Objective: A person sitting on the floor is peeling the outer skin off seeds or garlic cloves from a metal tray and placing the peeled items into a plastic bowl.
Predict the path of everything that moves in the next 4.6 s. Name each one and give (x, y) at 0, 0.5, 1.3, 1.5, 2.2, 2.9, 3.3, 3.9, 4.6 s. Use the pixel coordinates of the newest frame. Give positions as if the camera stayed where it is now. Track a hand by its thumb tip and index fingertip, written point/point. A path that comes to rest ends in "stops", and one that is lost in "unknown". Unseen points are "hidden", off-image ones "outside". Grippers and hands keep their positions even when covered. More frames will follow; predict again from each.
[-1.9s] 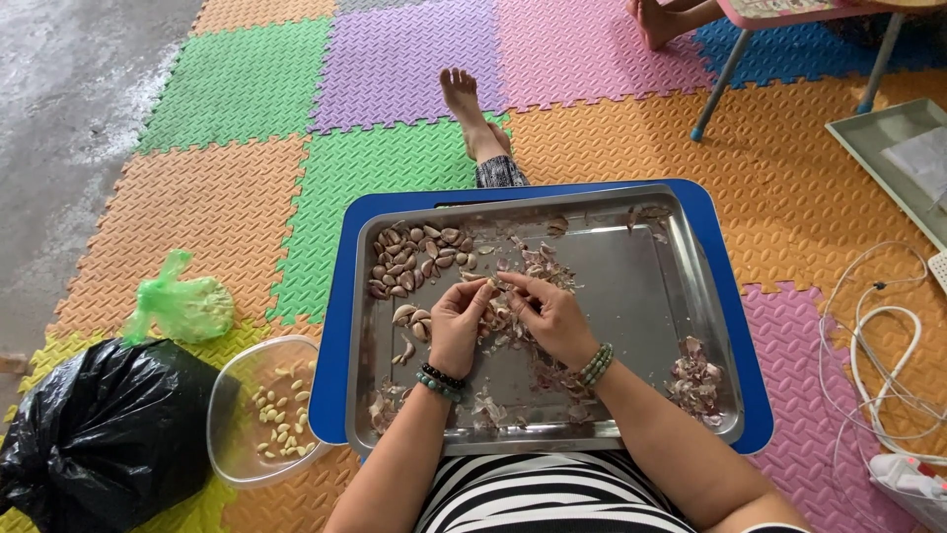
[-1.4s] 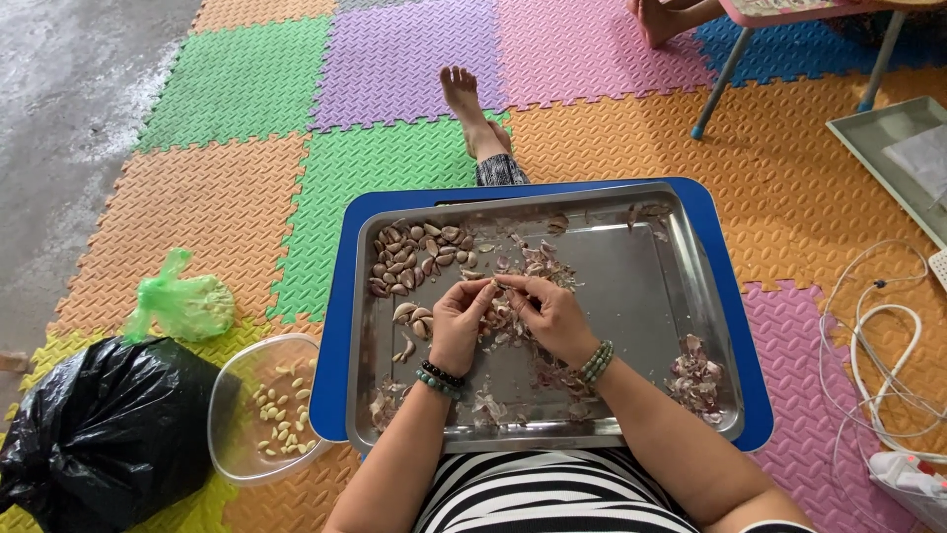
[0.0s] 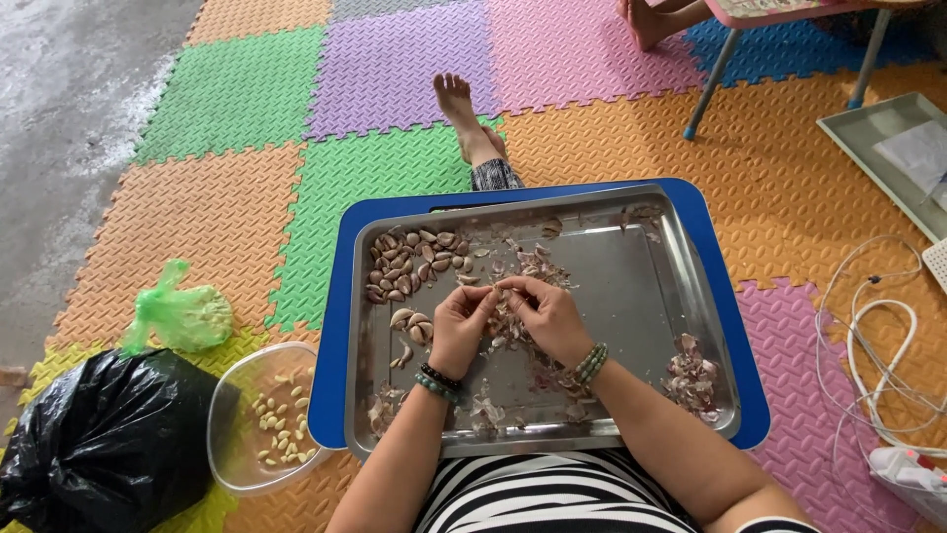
small pale garlic clove: (494, 289) (484, 285) (490, 287) (491, 288) (492, 288) (489, 284) (490, 285) (495, 288) (478, 279)
left hand: (495, 294)/(493, 292) (483, 287)/(483, 284) (488, 292)/(489, 291) (489, 294)/(491, 293) (485, 291)/(490, 287) (486, 291)/(487, 284) (486, 292)/(490, 287) (492, 295)/(498, 290) (478, 287)/(474, 272)

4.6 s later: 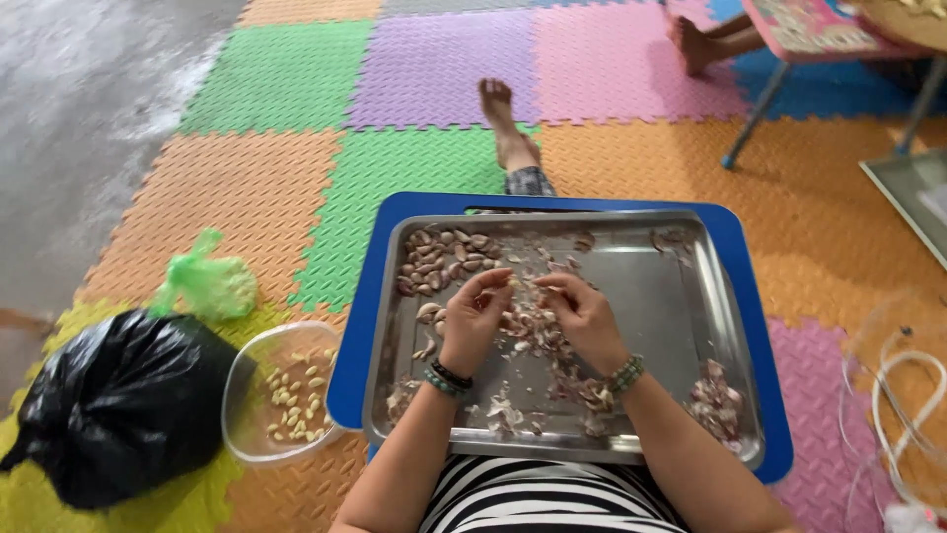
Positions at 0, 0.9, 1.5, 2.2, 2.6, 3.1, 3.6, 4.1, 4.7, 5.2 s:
thin purplish garlic clove: (419, 354) (419, 354) (415, 354) (476, 285) (411, 372) (523, 276) (524, 291) stops
left hand: (510, 288)/(507, 273) (296, 344)/(291, 347) (417, 357)/(414, 353) (477, 298)/(479, 286) (412, 364)/(415, 362) (518, 284)/(516, 276) (523, 297)/(519, 291) (525, 298)/(519, 293) (523, 295)/(521, 288) (515, 294)/(517, 285)
right hand: (547, 293)/(536, 284) (512, 329)/(512, 284) (523, 318)/(526, 284) (546, 295)/(534, 276) (539, 298)/(530, 288) (545, 284)/(534, 275) (534, 293)/(526, 286) (534, 299)/(525, 291) (537, 296)/(529, 292) (541, 294)/(530, 284)

